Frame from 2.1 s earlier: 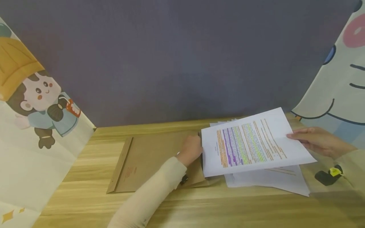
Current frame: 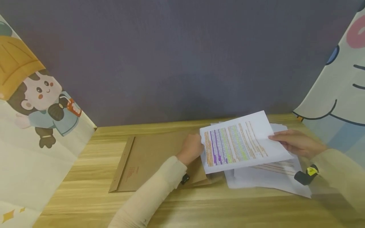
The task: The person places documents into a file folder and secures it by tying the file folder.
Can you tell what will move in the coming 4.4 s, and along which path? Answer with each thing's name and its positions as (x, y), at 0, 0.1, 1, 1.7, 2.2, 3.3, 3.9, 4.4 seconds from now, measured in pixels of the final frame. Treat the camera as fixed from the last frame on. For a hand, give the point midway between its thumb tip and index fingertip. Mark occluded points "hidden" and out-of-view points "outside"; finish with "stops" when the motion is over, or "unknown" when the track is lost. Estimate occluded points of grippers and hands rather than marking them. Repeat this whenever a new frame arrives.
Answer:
sheet with multicolored highlighting: (236, 144) (233, 144) (217, 148) (217, 150) (217, 150) (214, 151) (213, 153) (211, 156)
right hand: (272, 138) (269, 137) (254, 142) (236, 144) (227, 144) (220, 146) (218, 148) (217, 154)

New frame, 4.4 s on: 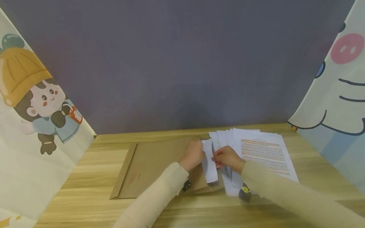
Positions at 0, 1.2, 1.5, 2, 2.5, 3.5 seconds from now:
sheet with multicolored highlighting: (209, 162) (204, 159) (203, 160) (201, 166) hidden hidden
right hand: (214, 160) (210, 161) (206, 161) (204, 160) (201, 161) (225, 155)

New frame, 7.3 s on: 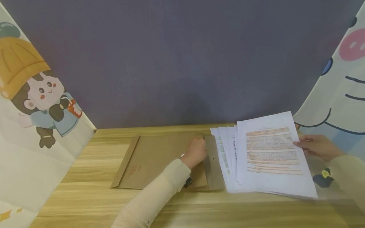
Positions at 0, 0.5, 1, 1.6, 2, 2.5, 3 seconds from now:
sheet with orange highlighting: (273, 152) (267, 148) (251, 146) (233, 148) (223, 152) (217, 152) (195, 129)
left hand: (204, 153) (204, 152) (204, 151) (197, 141) (197, 148) (190, 148) (176, 142)
right hand: (299, 145) (291, 143) (279, 141) (260, 141) (250, 142) (247, 141) (251, 140)

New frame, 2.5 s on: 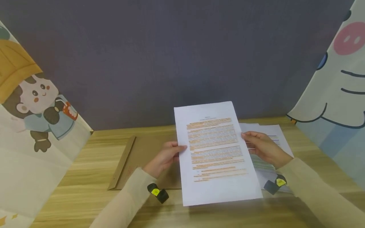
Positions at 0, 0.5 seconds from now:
sheet with orange highlighting: (214, 150) (192, 128)
left hand: (188, 147) (174, 141)

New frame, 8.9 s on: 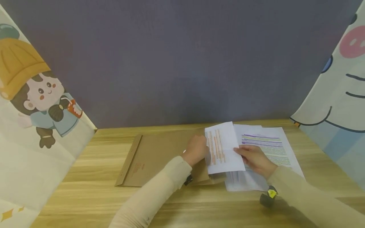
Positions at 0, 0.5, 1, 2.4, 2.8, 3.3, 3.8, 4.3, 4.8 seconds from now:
sheet with orange highlighting: (219, 149) (218, 150) (215, 153) (211, 153) (209, 155) (207, 154) (205, 162) hidden hidden
right hand: (236, 151) (228, 150) (219, 152) (215, 155) (213, 155) (208, 154) (205, 154) (202, 154) (215, 155)

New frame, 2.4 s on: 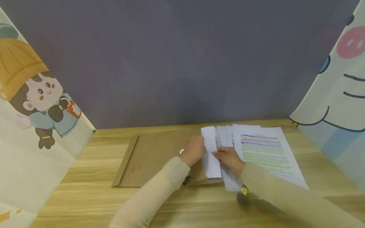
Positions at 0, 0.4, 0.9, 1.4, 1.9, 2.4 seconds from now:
sheet with orange highlighting: (211, 153) (210, 155) (207, 154) (205, 161) hidden hidden
right hand: (215, 154) (213, 155) (208, 153) (206, 154) (203, 154) (215, 155)

